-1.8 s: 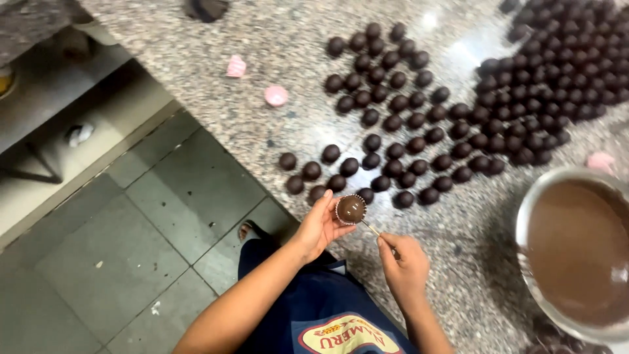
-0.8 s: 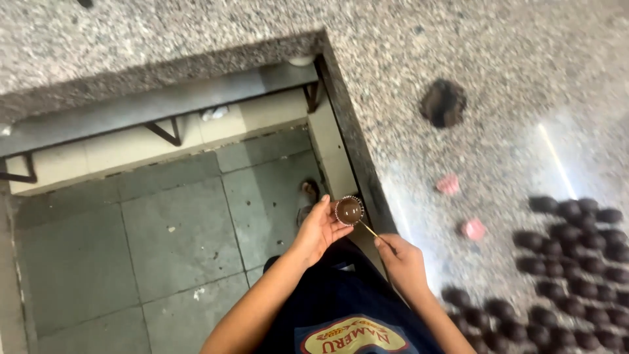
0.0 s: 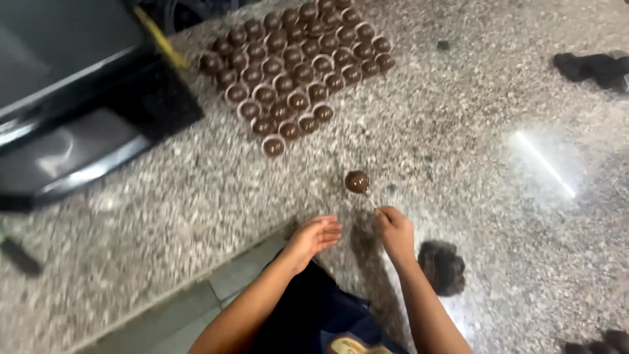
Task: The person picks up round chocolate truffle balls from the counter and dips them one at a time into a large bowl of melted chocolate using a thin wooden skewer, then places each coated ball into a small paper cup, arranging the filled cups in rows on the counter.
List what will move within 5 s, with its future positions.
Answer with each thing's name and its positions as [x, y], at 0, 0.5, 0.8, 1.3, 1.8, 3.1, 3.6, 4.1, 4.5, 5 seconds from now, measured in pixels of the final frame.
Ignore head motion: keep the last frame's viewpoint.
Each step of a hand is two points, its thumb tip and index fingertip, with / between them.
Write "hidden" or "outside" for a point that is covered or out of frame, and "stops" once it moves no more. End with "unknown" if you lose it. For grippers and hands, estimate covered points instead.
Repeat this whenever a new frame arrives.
chocolate-coated truffle in paper cup: [357, 182] [331, 98] [331, 97] [333, 98] [334, 100] [334, 100] [334, 100] hidden hidden hidden
thin wooden skewer: [371, 201] [350, 119] [350, 121] [353, 124] [357, 128] [361, 134] [395, 162] [436, 195] [440, 217] [441, 235]
dark crumpled cloth: [442, 267] [442, 267] [442, 267] [442, 267] [442, 267] [442, 267] [442, 267] [442, 267] [479, 186] [493, 196]
left hand: [323, 221]/[335, 220] [343, 145]/[349, 139] [346, 133]/[350, 127] [344, 126]/[351, 122] [344, 126]/[352, 122] [343, 128]/[354, 125] [335, 131]/[342, 125] [399, 150]/[399, 141] [432, 204]/[443, 186] [433, 201]/[432, 176]
right hand: [379, 213]/[377, 213] [356, 125]/[356, 130] [356, 126]/[355, 129] [358, 129]/[361, 128] [363, 135]/[367, 134] [368, 141]/[374, 140] [372, 156]/[372, 158] [434, 211]/[432, 217] [430, 232]/[425, 237] [432, 249]/[427, 248]

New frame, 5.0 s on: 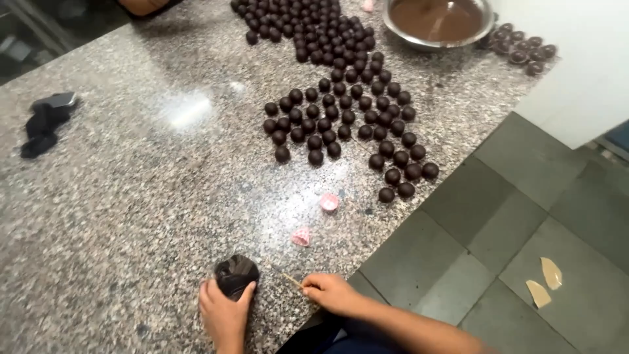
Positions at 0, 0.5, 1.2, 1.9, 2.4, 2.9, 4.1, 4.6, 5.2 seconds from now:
thin wooden skewer: [288, 277] hidden hidden [416, 211] [424, 207] [426, 206] [415, 236] [415, 237] [444, 114]
dark crumpled cloth: [236, 275] [252, 266] [236, 260] [246, 287] stops
small pink paper cup: hidden hidden hidden [305, 268] [292, 287] [292, 285] [415, 255] [414, 244] [399, 245]
round chocolate truffle ball: [429, 170] [429, 170] [429, 170] [429, 170] [429, 170] [429, 170] [429, 170] [415, 218] [436, 98]
left hand: [250, 285]/[220, 285] [238, 266]/[249, 256] [242, 267]/[208, 272] [302, 266]/[290, 264] [288, 284]/[283, 287] [287, 283]/[281, 286] [411, 255]/[409, 249] [413, 242]/[409, 236] [393, 240]/[388, 234]
right hand: [305, 292]/[304, 291] [303, 272]/[299, 272] [357, 288]/[354, 289] [442, 230]/[431, 227] [443, 225]/[435, 221] [445, 222]/[439, 219] [432, 239]/[430, 240] [429, 241]/[427, 244] [454, 124]/[451, 127]

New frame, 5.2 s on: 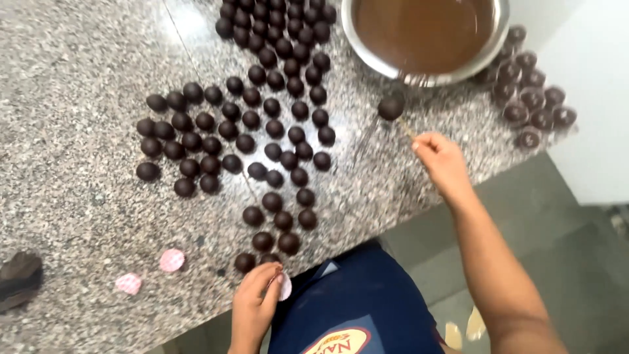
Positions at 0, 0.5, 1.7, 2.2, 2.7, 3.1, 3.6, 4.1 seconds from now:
thin wooden skewer: [407, 129] [412, 24] [432, 16] [440, 16] [435, 13] [443, 16] [435, 11] outside
small pink paper cup: [283, 286] [315, 231] [326, 190] [331, 190] stops
round chocolate truffle ball: [390, 107] [394, 13] hidden outside outside outside outside outside
left hand: [278, 279]/[277, 268] [308, 225]/[303, 218] [322, 184]/[317, 180] [326, 183]/[322, 180] stops
right hand: [415, 146]/[414, 148] [423, 27]/[424, 28] [446, 16]/[444, 16] [455, 18]/[452, 17] [445, 19]/[446, 18] [459, 15]/[453, 20] [447, 15]/[447, 18] [450, 4]/outside

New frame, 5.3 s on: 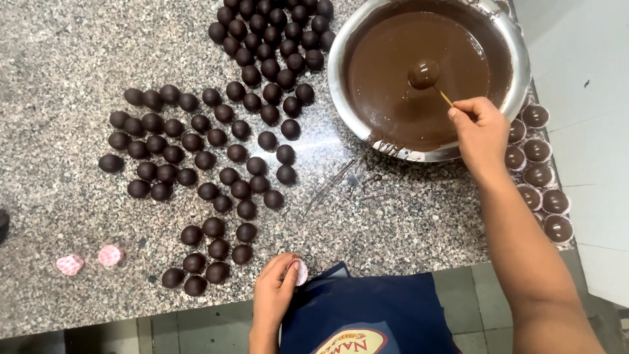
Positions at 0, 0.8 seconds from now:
round chocolate truffle ball: [424, 74] [417, 85]

